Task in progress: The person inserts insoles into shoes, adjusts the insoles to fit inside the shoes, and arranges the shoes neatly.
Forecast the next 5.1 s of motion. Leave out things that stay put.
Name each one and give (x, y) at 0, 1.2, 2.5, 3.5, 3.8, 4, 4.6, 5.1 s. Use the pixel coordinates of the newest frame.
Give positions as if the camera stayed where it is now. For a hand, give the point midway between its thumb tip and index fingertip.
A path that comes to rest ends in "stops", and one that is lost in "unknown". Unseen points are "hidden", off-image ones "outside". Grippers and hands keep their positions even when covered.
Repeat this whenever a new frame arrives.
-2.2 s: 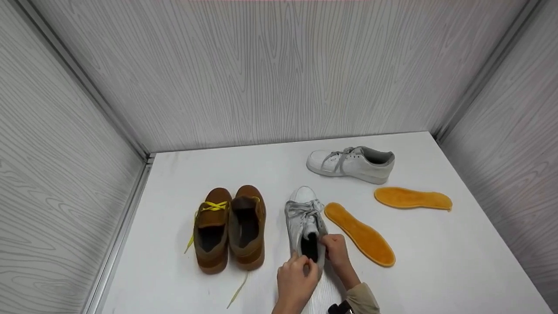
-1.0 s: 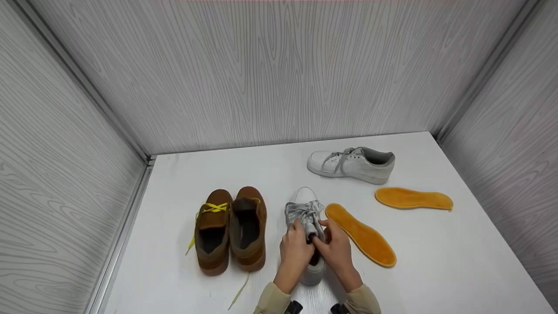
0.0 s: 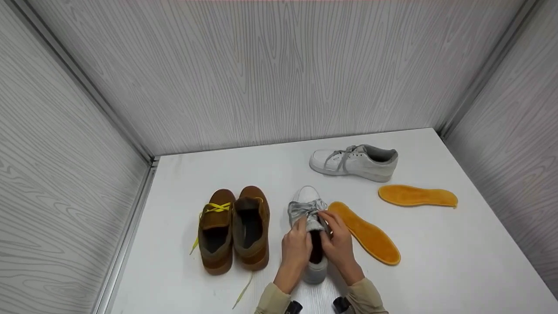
left hand: (302, 219) (302, 212) (303, 202) (309, 209) stops
right hand: (318, 216) (317, 205) (314, 204) (324, 210) (357, 215) (362, 225) (363, 230) (365, 229)

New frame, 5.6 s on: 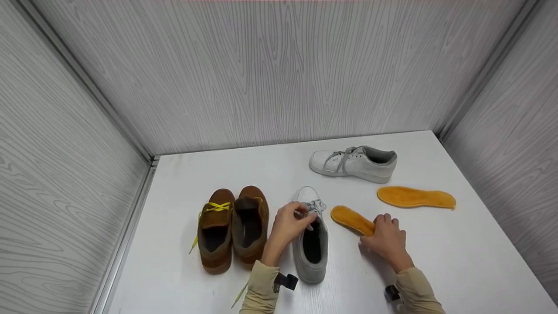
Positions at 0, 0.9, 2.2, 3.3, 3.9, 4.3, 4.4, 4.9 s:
orange insole: (367, 229) (351, 224) (348, 247) (340, 254) (343, 255) (342, 256) (341, 258) (336, 271)
left hand: (309, 208) (317, 210) (323, 273) (345, 284) (333, 274) (297, 221) (299, 216) (305, 219)
right hand: (366, 227) (363, 224) (351, 205) (332, 218) (335, 223) (333, 220) (332, 223) (322, 242)

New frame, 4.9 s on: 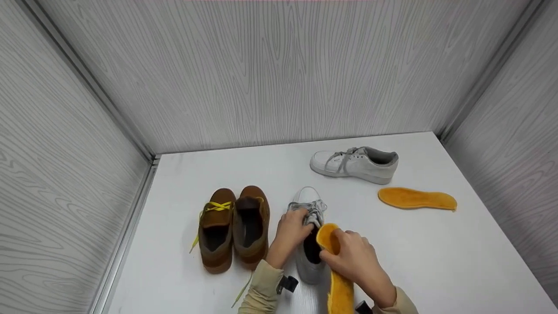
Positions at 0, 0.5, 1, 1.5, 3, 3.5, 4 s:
orange insole: (337, 271) (328, 283) (315, 276) (313, 271) (312, 254) (311, 247) (309, 243)
right hand: (323, 242) (315, 258) (309, 248) (306, 246) (303, 248) (302, 246) (303, 243)

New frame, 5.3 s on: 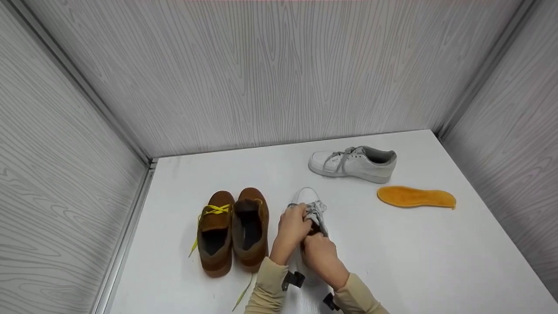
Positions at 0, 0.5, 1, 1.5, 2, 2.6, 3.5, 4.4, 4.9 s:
white sneaker: (310, 231) (310, 231) (310, 232) (311, 232) (310, 232) (310, 232) (310, 233) (287, 217) (287, 218)
orange insole: hidden hidden hidden hidden hidden hidden (313, 249) (289, 231) (290, 231)
left hand: (302, 214) (302, 215) (302, 214) (301, 214) (301, 215) (304, 218) (296, 233) (275, 217) (276, 217)
right hand: (304, 242) (305, 245) (306, 248) (307, 247) (308, 248) (308, 247) (318, 233) (296, 215) (297, 217)

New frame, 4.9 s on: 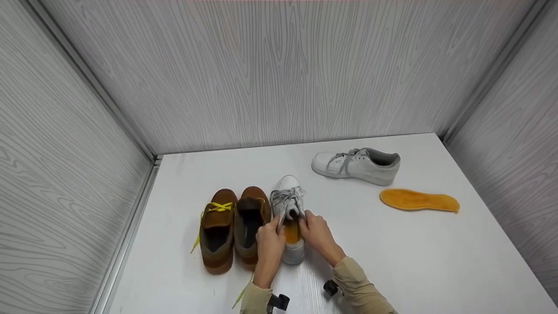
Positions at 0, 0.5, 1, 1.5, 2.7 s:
left hand: (278, 216) (280, 212) (299, 185) (329, 179) unknown
right hand: (299, 216) (299, 218) (319, 199) (359, 173) unknown

